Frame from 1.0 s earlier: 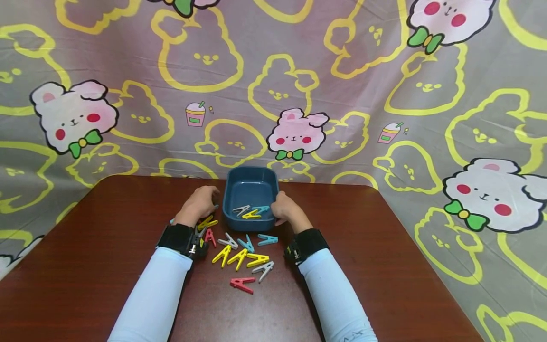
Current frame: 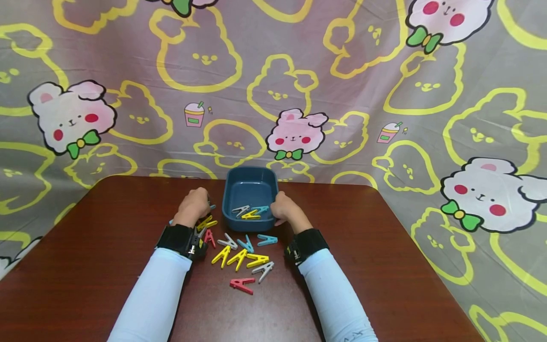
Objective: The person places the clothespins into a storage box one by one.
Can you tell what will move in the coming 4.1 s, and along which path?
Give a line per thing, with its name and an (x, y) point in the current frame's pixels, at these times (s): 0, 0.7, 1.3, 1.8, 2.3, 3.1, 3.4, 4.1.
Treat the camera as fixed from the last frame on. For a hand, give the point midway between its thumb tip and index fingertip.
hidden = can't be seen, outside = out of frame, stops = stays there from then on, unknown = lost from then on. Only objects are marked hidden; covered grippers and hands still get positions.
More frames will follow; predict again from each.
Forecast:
light blue clothespin: (211, 206) (212, 203) (221, 183) (240, 189) (242, 192) stops
left hand: (206, 209) (208, 200) (220, 181) (238, 186) (239, 191) (239, 193) (242, 193) (215, 182)

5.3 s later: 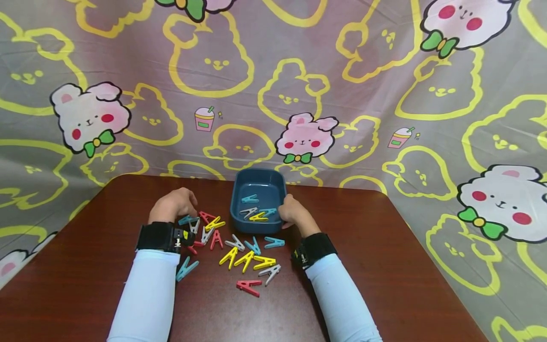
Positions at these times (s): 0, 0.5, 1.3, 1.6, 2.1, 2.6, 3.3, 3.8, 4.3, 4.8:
light blue clothespin: (186, 219) (185, 220) (184, 221) (184, 220) (190, 216) (198, 211) (202, 204) (208, 197) (232, 191) (254, 195)
left hand: (194, 213) (194, 217) (193, 219) (193, 219) (193, 216) (195, 212) (199, 205) (206, 198) (232, 191) (253, 197)

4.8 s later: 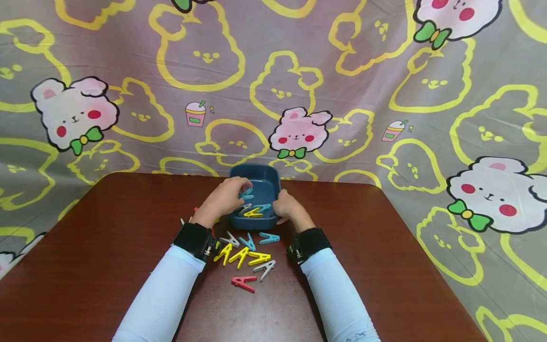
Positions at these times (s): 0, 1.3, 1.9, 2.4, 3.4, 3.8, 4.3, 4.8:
light blue clothespin: (247, 192) (244, 199) stops
red clothespin: (197, 210) (197, 210) (197, 210) (197, 210) (206, 214) (208, 213) (208, 211) (208, 208)
left hand: (247, 194) (244, 196) (240, 187) (210, 188) (205, 217) (207, 215) (207, 214) (205, 207)

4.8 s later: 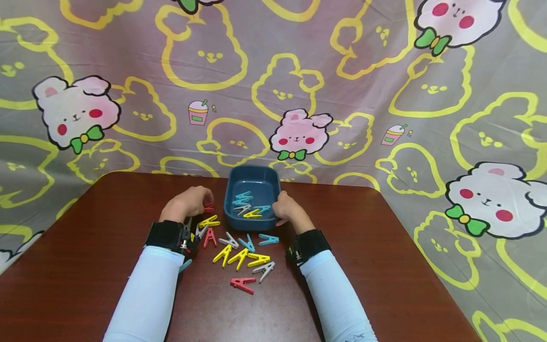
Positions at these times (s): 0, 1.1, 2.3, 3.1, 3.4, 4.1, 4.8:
red clothespin: (209, 208) (253, 186) (253, 204) stops
left hand: (205, 207) (252, 188) (249, 196) (245, 190) (228, 186) (211, 219) (214, 222)

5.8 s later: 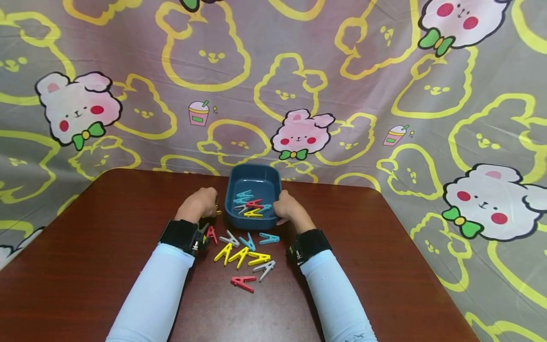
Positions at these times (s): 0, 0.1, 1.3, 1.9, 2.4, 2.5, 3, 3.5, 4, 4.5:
yellow clothespin: (216, 212) (216, 210) (222, 179) (243, 185) (246, 187) (247, 188) (248, 196) stops
left hand: (213, 209) (213, 209) (221, 179) (242, 184) (244, 188) (244, 188) (243, 189) (243, 189) (240, 185) (211, 187)

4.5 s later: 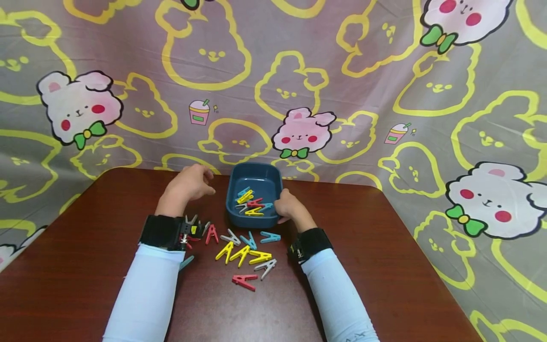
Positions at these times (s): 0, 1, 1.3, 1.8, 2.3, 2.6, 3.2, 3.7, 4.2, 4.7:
grey clothespin: (191, 220) (190, 223) (189, 222) (194, 218) (195, 216) (197, 215) (200, 211) (203, 198) (217, 177) (231, 175)
left hand: (212, 186) (190, 220) (190, 220) (191, 215) (189, 215) (191, 218) (193, 216) (198, 203) (215, 177) (228, 175)

